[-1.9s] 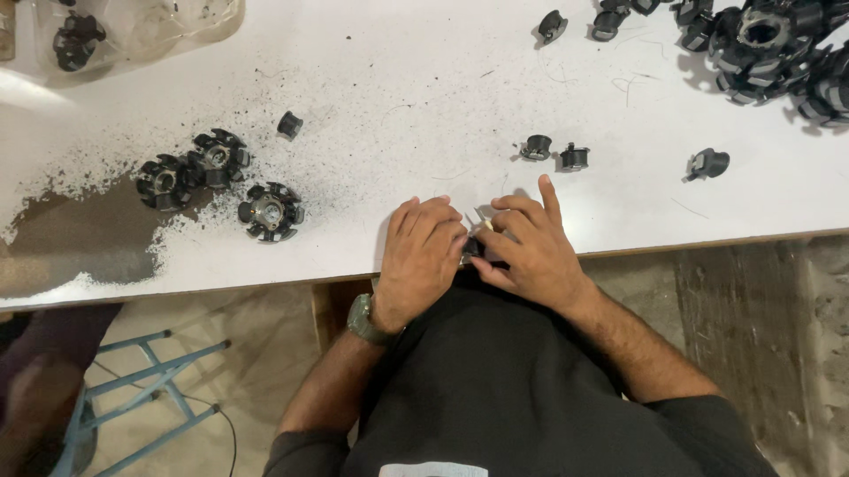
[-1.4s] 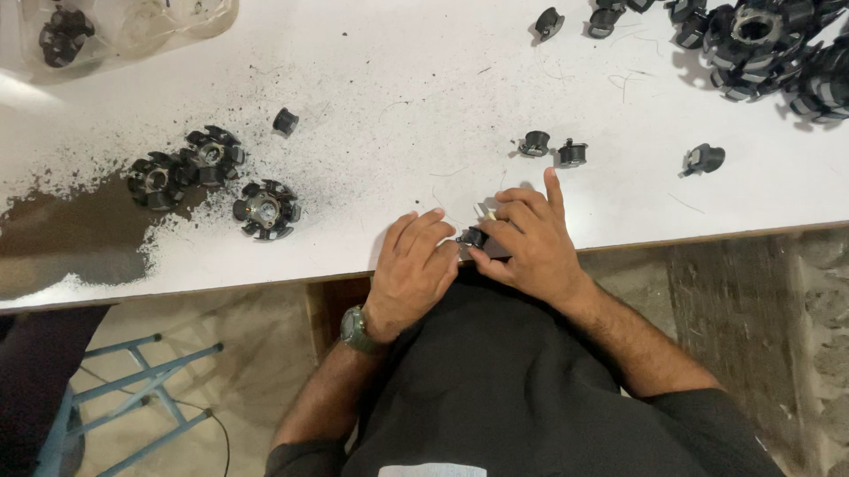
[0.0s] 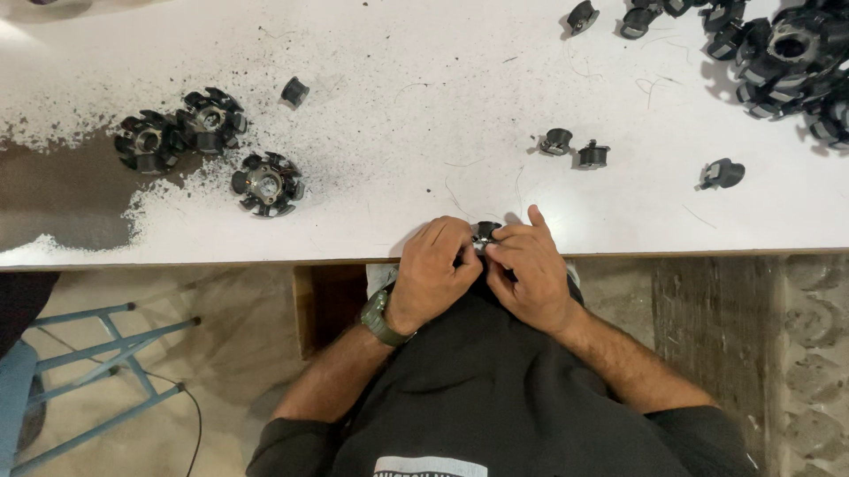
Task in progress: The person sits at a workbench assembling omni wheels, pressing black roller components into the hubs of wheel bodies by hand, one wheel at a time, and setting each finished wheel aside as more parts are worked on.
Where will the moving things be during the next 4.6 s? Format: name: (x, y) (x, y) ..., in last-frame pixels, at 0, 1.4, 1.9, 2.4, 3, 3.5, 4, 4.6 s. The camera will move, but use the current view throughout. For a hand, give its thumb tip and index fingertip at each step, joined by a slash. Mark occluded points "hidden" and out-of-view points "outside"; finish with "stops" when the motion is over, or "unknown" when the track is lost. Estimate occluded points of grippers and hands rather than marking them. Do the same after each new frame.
small black roller: (486, 235) (569, 166) stops
small black roller: (295, 91) (485, 224) (480, 223) (477, 225) (477, 226) stops
left hand: (469, 248)/(467, 239) (469, 238)/(475, 219) (467, 243)/(465, 236) (463, 240)/(459, 234) (466, 236)/(462, 235) (458, 243)/(458, 240) (457, 244)/(453, 210) (446, 239)/(447, 231)
right hand: (491, 255)/(494, 251) (480, 243)/(493, 213) (503, 248)/(501, 237) (490, 253)/(490, 241) (485, 256)/(486, 245) (483, 255)/(482, 252) (496, 244)/(492, 225) (474, 247)/(484, 220)

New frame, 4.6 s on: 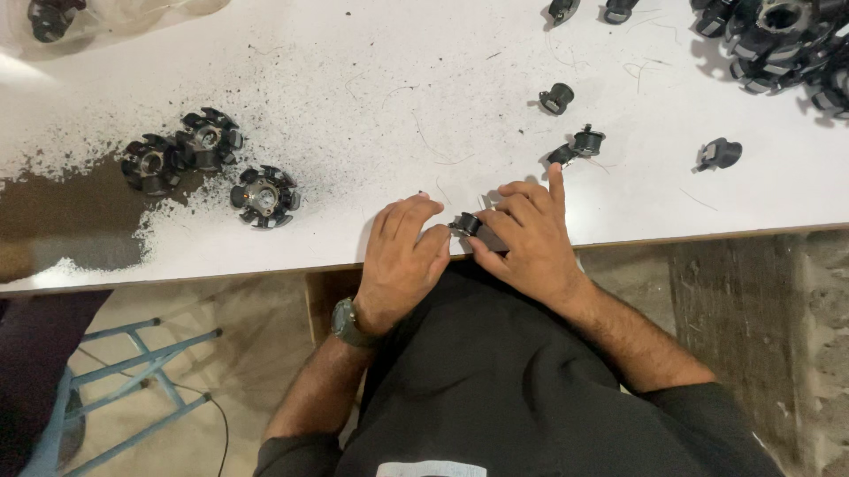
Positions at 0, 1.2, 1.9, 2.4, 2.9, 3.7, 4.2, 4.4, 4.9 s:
small blade with taped handle: (488, 203) hidden hidden (698, 106) (622, 73) (542, 201) (499, 225) (499, 231) (496, 232)
black wheel with metal hub: (264, 196) (264, 196) (264, 196) (264, 196) (344, 191) (448, 218) (465, 218) stops
left hand: (445, 238)/(444, 230) (461, 243)/(456, 240) (399, 246)/(397, 239) (263, 258)/(231, 248) (369, 208)/(331, 141) (469, 244)/(453, 162) (467, 225)/(461, 208) (466, 224)/(463, 210) (468, 231)/(466, 220)
right hand: (474, 244)/(482, 217) (486, 255)/(484, 247) (541, 98)/(550, 100) (696, 111)/(704, 101) (613, 76)/(629, 65) (544, 212)/(556, 197) (496, 229)/(502, 216) (492, 232)/(495, 220) (489, 231)/(491, 220)

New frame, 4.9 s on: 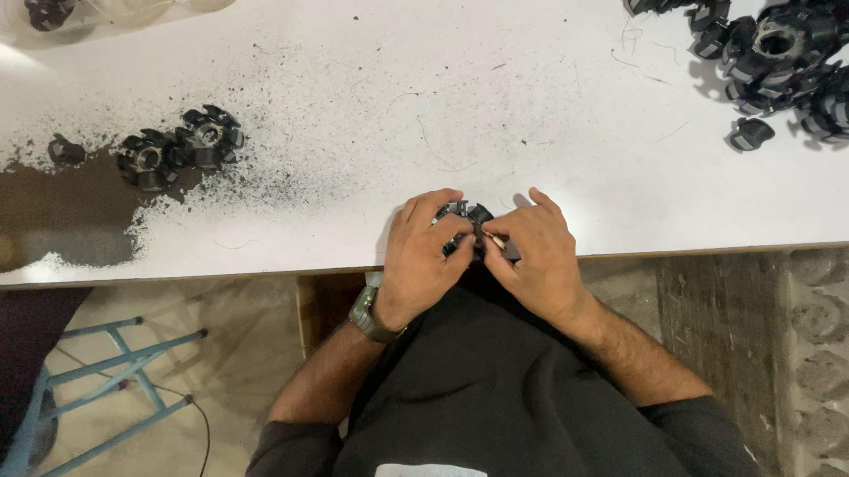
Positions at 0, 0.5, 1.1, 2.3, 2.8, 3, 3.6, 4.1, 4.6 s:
small blade with taped handle: (495, 240) (496, 241) (506, 237) (496, 243) (498, 243) (498, 247) (555, 200) (608, 173) (519, 215)
black wheel with metal hub: (464, 232) (466, 230) (466, 231) (470, 239) (471, 239) (470, 238) (528, 199) (623, 142) (620, 143)
black wheel with metal hub: (210, 135) (210, 135) (210, 135) (210, 135) (210, 135) (210, 135) (210, 135) (311, 153) (466, 224)
left hand: (467, 238)/(465, 227) (468, 232)/(461, 229) (465, 225)/(457, 208) (459, 230)/(454, 224) (457, 230)/(452, 222) (452, 232)/(449, 225) (359, 181)/(333, 163) (338, 186)/(282, 101) (492, 252)/(472, 199)
right hand: (487, 239)/(490, 229) (489, 239)/(493, 230) (495, 234)/(498, 226) (484, 242)/(488, 234) (486, 242)/(489, 232) (484, 244)/(488, 236) (543, 195)/(548, 188) (609, 179)/(623, 171) (528, 227)/(537, 212)

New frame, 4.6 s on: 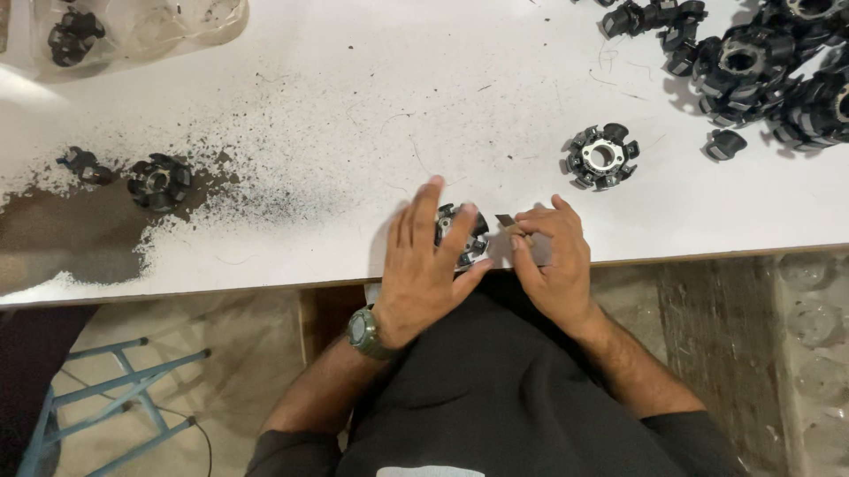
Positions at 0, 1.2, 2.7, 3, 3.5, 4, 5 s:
small blade with taped handle: (511, 227) (491, 251) (499, 245) (498, 237) (498, 231) (495, 241) (535, 198)
black wheel with metal hub: (458, 236) (461, 244) (462, 244) (463, 240) (467, 238) (470, 241) (510, 201)
left hand: (485, 263)/(464, 212) (464, 240)/(457, 237) (465, 245)/(454, 224) (454, 239)/(448, 218) (454, 241)/(459, 230) (455, 235)/(454, 224) (420, 220)/(408, 197)
right hand: (520, 238)/(527, 223) (484, 251)/(486, 239) (494, 245)/(495, 237) (494, 238)/(495, 230) (491, 233)/(493, 222) (485, 244)/(485, 232) (524, 200)/(525, 192)

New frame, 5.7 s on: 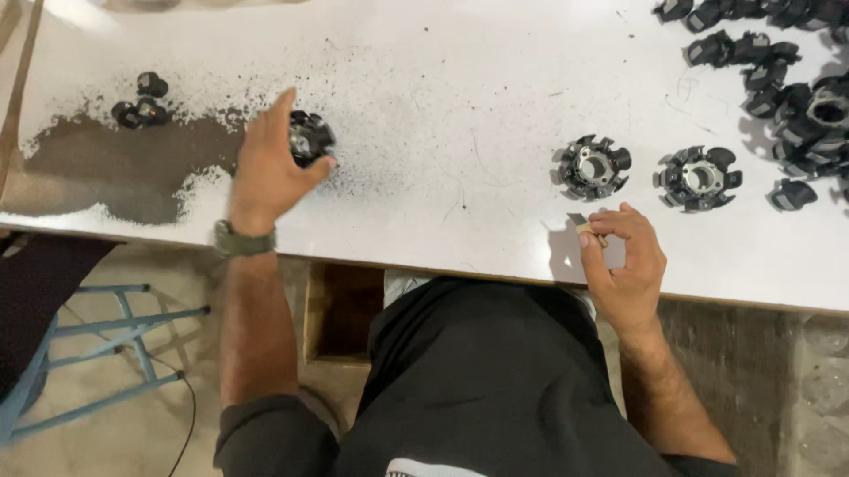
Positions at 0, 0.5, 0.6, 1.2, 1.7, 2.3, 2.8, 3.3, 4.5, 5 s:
small blade with taped handle: (584, 228) (577, 239) (566, 239) (530, 258) (530, 253) (532, 255) (541, 255) (536, 246) (535, 245) (528, 250)
black wheel with metal hub: (304, 140) (503, 236) (508, 239) (501, 242) (500, 240) (500, 240) (500, 240) (498, 239) (502, 243) (504, 245)
left hand: (339, 169)/(288, 86) (527, 268)/(513, 208) (520, 259)/(525, 225) (498, 245)/(498, 232) (502, 248)/(501, 238) (499, 242)/(494, 237) (488, 227)/(483, 212) (484, 227)/(485, 215) (493, 228)/(498, 216) (489, 230)/(491, 220)
right hand: (587, 234)/(597, 227) (580, 247)/(593, 238) (568, 249)/(580, 239) (523, 261)/(530, 247) (521, 253)/(525, 242) (526, 255)/(530, 243) (531, 252)/(538, 242) (526, 245)/(534, 236) (524, 245)/(532, 237) (518, 250)/(524, 237)

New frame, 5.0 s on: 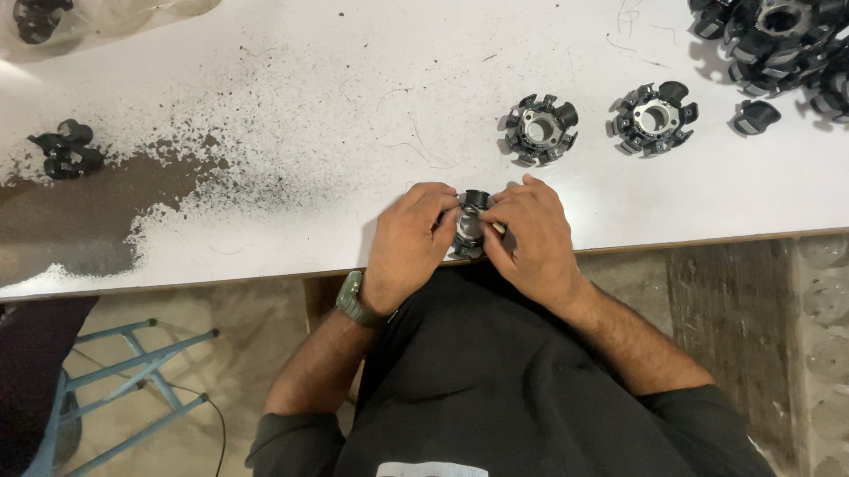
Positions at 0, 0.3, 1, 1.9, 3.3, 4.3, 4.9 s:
small blade with taped handle: (495, 225) (495, 228) (493, 231) (560, 201) (753, 70) (581, 97) (435, 243)
black wheel with metal hub: (468, 225) (470, 225) (469, 225) (474, 225) (606, 191) (821, 111) hidden
left hand: (454, 212)/(453, 202) (455, 213)/(453, 204) (448, 220)/(446, 212) (490, 242)/(469, 180) (603, 232)/(654, 161) (438, 107)/(430, 53) (100, 156)/(67, 133)
right hand: (486, 226)/(487, 213) (485, 228)/(487, 214) (484, 228)/(484, 218) (561, 207)/(570, 199) (717, 95)/(731, 86) (536, 159)/(575, 93) (464, 305)/(431, 255)

